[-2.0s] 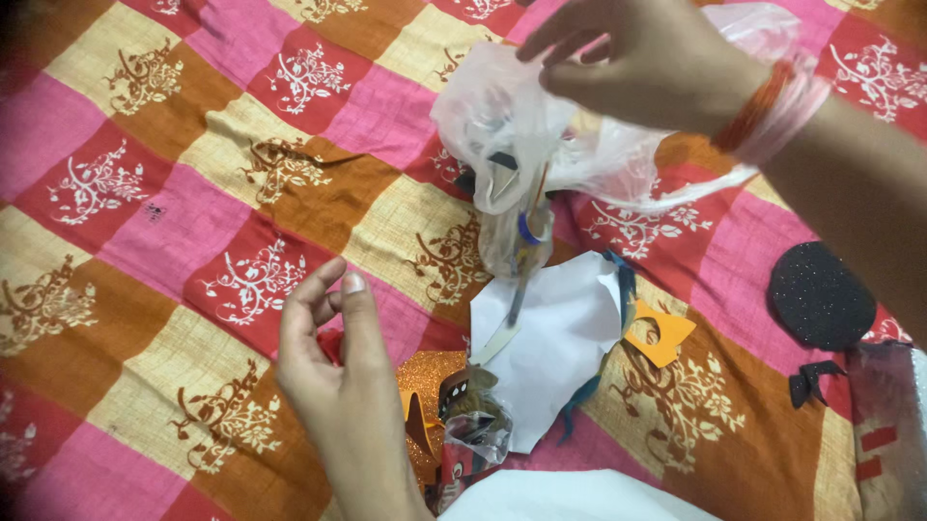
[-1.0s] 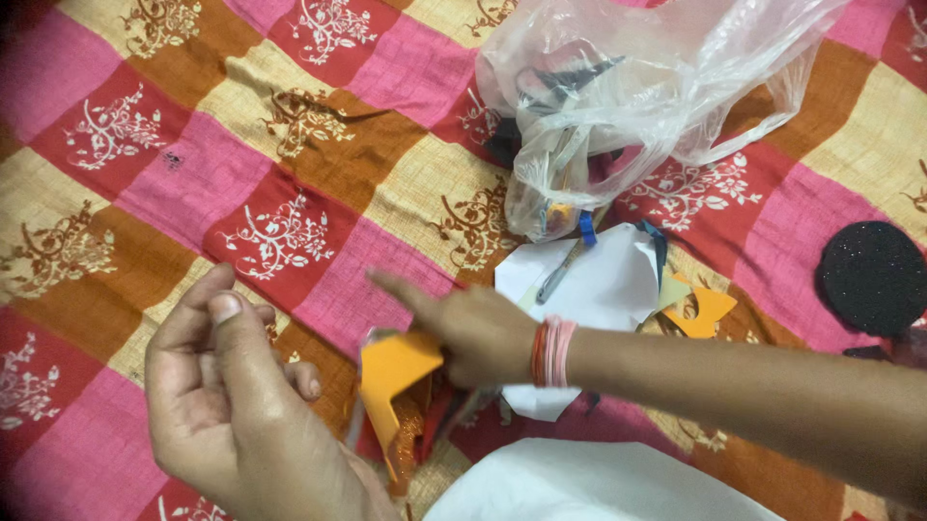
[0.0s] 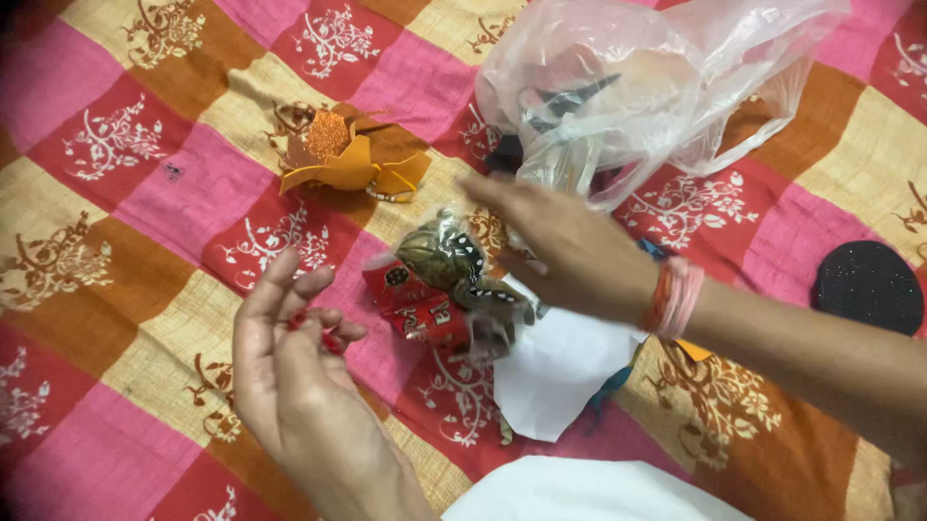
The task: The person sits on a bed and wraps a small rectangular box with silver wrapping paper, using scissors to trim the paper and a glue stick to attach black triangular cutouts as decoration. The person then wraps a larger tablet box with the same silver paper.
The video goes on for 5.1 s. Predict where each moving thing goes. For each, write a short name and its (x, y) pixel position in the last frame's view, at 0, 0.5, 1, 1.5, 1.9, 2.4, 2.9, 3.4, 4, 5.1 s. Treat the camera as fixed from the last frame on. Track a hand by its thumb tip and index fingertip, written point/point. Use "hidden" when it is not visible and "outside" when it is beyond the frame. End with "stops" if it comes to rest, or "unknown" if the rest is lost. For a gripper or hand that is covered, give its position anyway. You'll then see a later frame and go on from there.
translucent plastic carrier bag: (637, 94) (581, 148) (497, 224) (438, 221) (399, 268) (288, 325) (306, 357) (309, 337) (529, 285) (678, 328)
clear packet with red label: (442, 287) (442, 287) (442, 287) (442, 287) (442, 287) (442, 287) (442, 287) (422, 234) outside outside
black glitter foam offcut: (507, 155) (507, 155) (507, 155) (522, 158) (530, 159) (651, 217) (662, 412) (718, 455) stops
left hand: (307, 330)/(289, 262) (324, 315)/(343, 261) (453, 264)/(398, 246) (446, 306)/(358, 271) (249, 306)/(261, 278) (214, 293)/(225, 260) (220, 292)/(230, 261) (197, 298)/(203, 269) outside/(656, 410) outside
right hand: (496, 258)/(469, 174) (503, 276)/(479, 234) (500, 403)/(465, 331) (489, 154)/(461, 76) (541, 156)/(557, 71) (728, 170)/(736, 102) (609, 437)/(540, 368) (455, 313)/(439, 249) outside outside

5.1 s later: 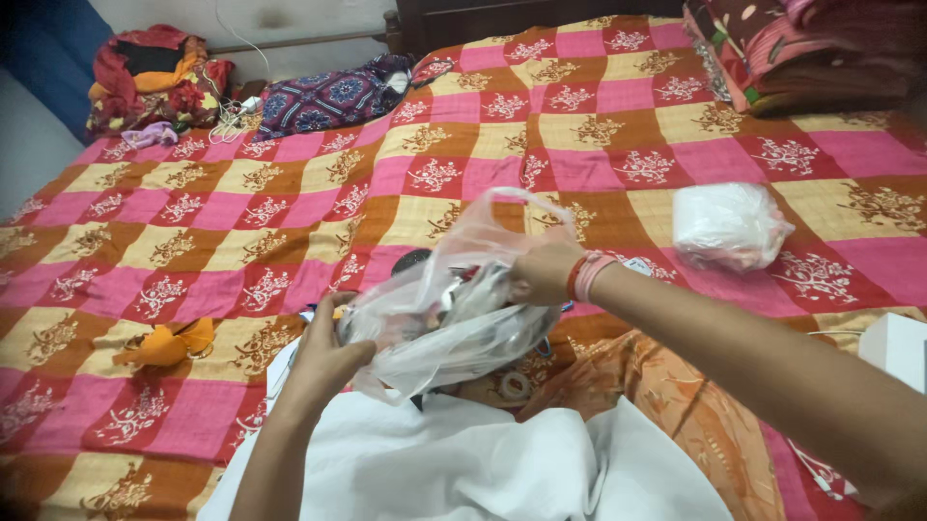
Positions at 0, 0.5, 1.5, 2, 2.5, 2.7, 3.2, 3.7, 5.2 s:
translucent plastic carrier bag: (442, 318) (469, 278) (604, 246) stops
orange glitter foam scraps: (167, 344) (167, 344) (167, 344) (167, 344) (167, 344) (167, 344) (167, 344) (181, 317) (278, 456)
clear packet with red label: (471, 301) (495, 298) (570, 228) stops
bundle of white and coloured papers with blue tape roll: (282, 369) (282, 369) (282, 369) (331, 351) (338, 349) (336, 352) (339, 335) (344, 292) (351, 379)
small orange cutout with a hole: (273, 270) (273, 270) (273, 270) (325, 294) (366, 314) (357, 317) (358, 311) hidden hidden
left hand: (370, 348)/(351, 297) (328, 239)/(346, 243) (260, 352)/(254, 348) (319, 358)/(297, 370) (312, 357)/(311, 339) (328, 352)/(322, 334) (272, 320)/(268, 314) (216, 326)/(176, 327) (268, 441)/(270, 458)
right hand: (517, 298)/(526, 285) (615, 153)/(620, 151) (371, 303)/(368, 299) (329, 304)/(333, 290) (336, 312)/(326, 307) (315, 308)/(327, 305) (323, 315)/(325, 291) (329, 273)/(327, 268) (307, 375)/(313, 370)

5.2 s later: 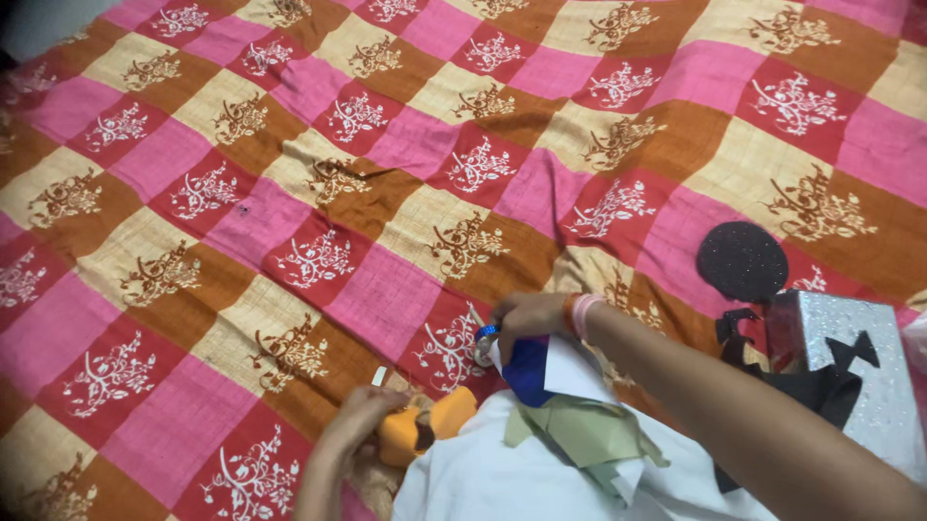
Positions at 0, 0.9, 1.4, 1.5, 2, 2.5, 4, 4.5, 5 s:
orange glitter foam scraps: (423, 423) (402, 444) (410, 415) (486, 420) outside outside outside outside outside
bundle of white and coloured papers with blue tape roll: (562, 398) (539, 412) (715, 422) (779, 486) outside outside outside outside outside
small gold tape roll: hidden hidden (558, 313) (610, 344) outside outside outside hidden hidden
narrow white strip: (380, 376) (359, 393) (335, 335) (401, 323) hidden hidden hidden hidden hidden
left hand: (408, 390)/(403, 406) (399, 419)/(342, 422) (362, 359)/(379, 377) (440, 348)/(459, 363) outside outside outside outside outside
right hand: (500, 359)/(495, 343) (477, 378)/(477, 345) (595, 315)/(533, 274) (654, 344)/(577, 287) outside outside outside outside outside

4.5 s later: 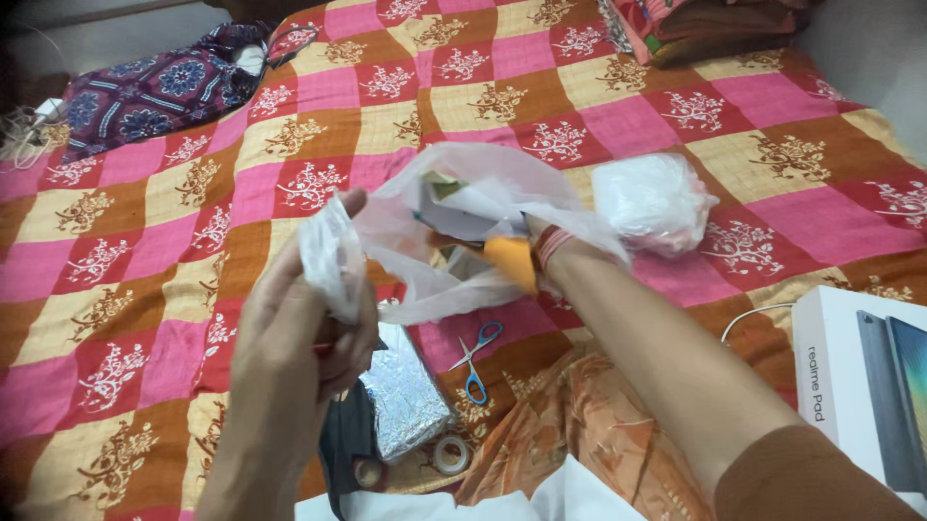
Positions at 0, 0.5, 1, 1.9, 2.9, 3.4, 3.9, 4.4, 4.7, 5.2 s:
translucent plastic carrier bag: (463, 232) (462, 240) (512, 232) (545, 213) (534, 265) (511, 251) (529, 235) (569, 216) stops
orange glitter foam scraps: (510, 260) (470, 254) (519, 242) (522, 265) (490, 279) (495, 282) hidden hidden hidden hidden
black glitter foam offcut: (345, 441) (345, 441) (345, 441) (345, 441) (345, 441) (345, 441) (345, 441) (335, 421) (321, 443) (272, 448)
bundle of white and coloured papers with blue tape roll: (466, 214) (479, 218) (517, 189) hidden (530, 222) (526, 239) (529, 239) (535, 217) stops
small silver-wrapped box: (401, 391) (401, 391) (401, 391) (401, 391) (401, 391) (401, 391) (401, 391) (401, 391) (380, 385) (402, 382)
left hand: (336, 287)/(365, 218) (252, 199)/(297, 240) (402, 300)/(381, 207) (607, 261)/(636, 259) (627, 337)/(657, 336) (442, 283)/(444, 270) (480, 260)/(487, 250) (350, 396)/(290, 360) (299, 454)/(283, 432) (309, 436)/(294, 407)
right hand: (499, 249)/(504, 232) (507, 177)/(512, 177) (631, 270)/(596, 199) (581, 303)/(556, 289) (516, 386)/(470, 358) (572, 317)/(544, 270) (551, 283)/(526, 256) (452, 324)/(445, 303) (415, 380)/(442, 337) (397, 352)/(358, 313)

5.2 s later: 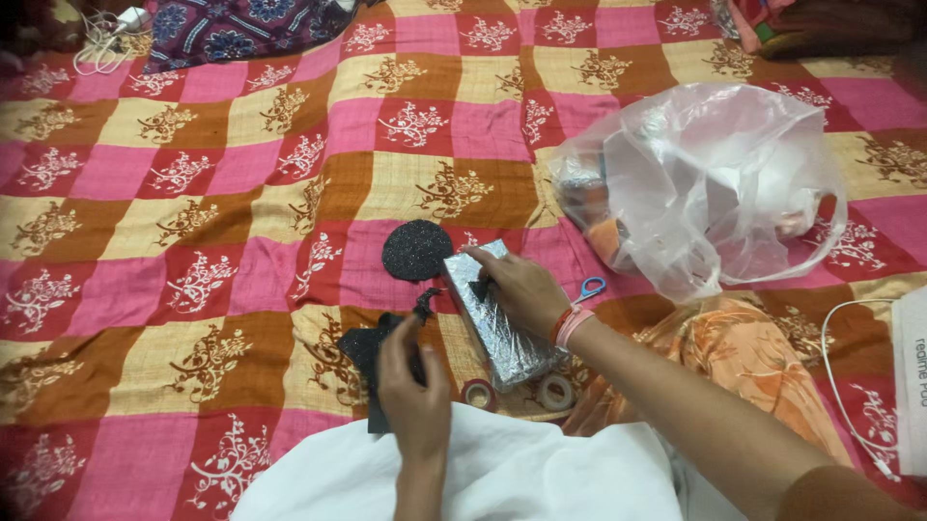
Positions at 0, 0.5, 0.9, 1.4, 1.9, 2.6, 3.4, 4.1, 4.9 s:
translucent plastic carrier bag: (695, 188) (695, 188) (695, 188) (695, 188) (695, 188) (695, 188) (695, 188) (695, 188) (644, 221)
black glitter foam offcut: (374, 362) (366, 355) (366, 355) (366, 355) (366, 355) (366, 355) (277, 388) (268, 409) (268, 409)
bundle of white and coloured papers with blue tape roll: (666, 181) (666, 181) (666, 181) (666, 181) (666, 181) (666, 181) (666, 181) (666, 181) (640, 192)
small silver-wrapped box: (503, 316) (496, 309) (490, 327) (487, 321) (490, 316) (490, 316) (490, 316) (462, 316) (475, 324)
black bow-tie cutout: (481, 285) (539, 290) (527, 301) (462, 288) (457, 277) (467, 284) (467, 284) (441, 280) (461, 286)
left hand: (426, 349)/(410, 320) (490, 354)/(460, 325) (488, 390)/(445, 323) (454, 322)/(438, 289) (453, 343)/(429, 319) (476, 460)/(427, 371) (370, 403)/(308, 377) (466, 376)/(430, 357) (555, 281)/(576, 226)
right hand: (498, 287)/(468, 243) (544, 298)/(551, 273) (533, 312)/(539, 285) (466, 284)/(446, 260) (473, 272)/(461, 220) (537, 405)/(541, 383) (537, 372)/(541, 349) (526, 335)/(525, 288) (577, 355)/(561, 337)

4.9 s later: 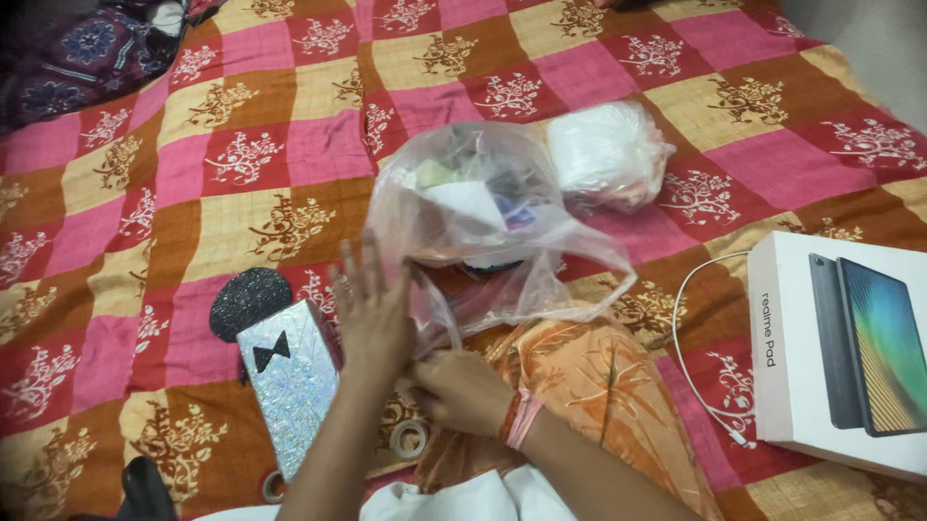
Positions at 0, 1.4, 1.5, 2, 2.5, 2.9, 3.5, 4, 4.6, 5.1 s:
translucent plastic carrier bag: (478, 232) (512, 263) (512, 263) (512, 263) (512, 263) hidden hidden hidden hidden hidden
white plastic-wrapped bundle: (605, 152) (625, 113) (625, 146) (678, 84) stops
white realme Pad tablet box: (843, 347) (843, 347) (843, 347) (793, 315) (804, 170) (620, 172) (673, 174) stops
left hand: (391, 316)/(405, 253) (368, 202)/(360, 173) (474, 229)/(475, 192) (828, 377)/(779, 351) (748, 185)/(730, 175) (612, 208)/(596, 216) outside outside outside (912, 284)/(841, 232)
right hand: (416, 394)/(403, 374) (636, 148)/(691, 77) (626, 227)/(679, 152) (845, 353)/outside outside (889, 349)/(924, 319) outside outside outside outside

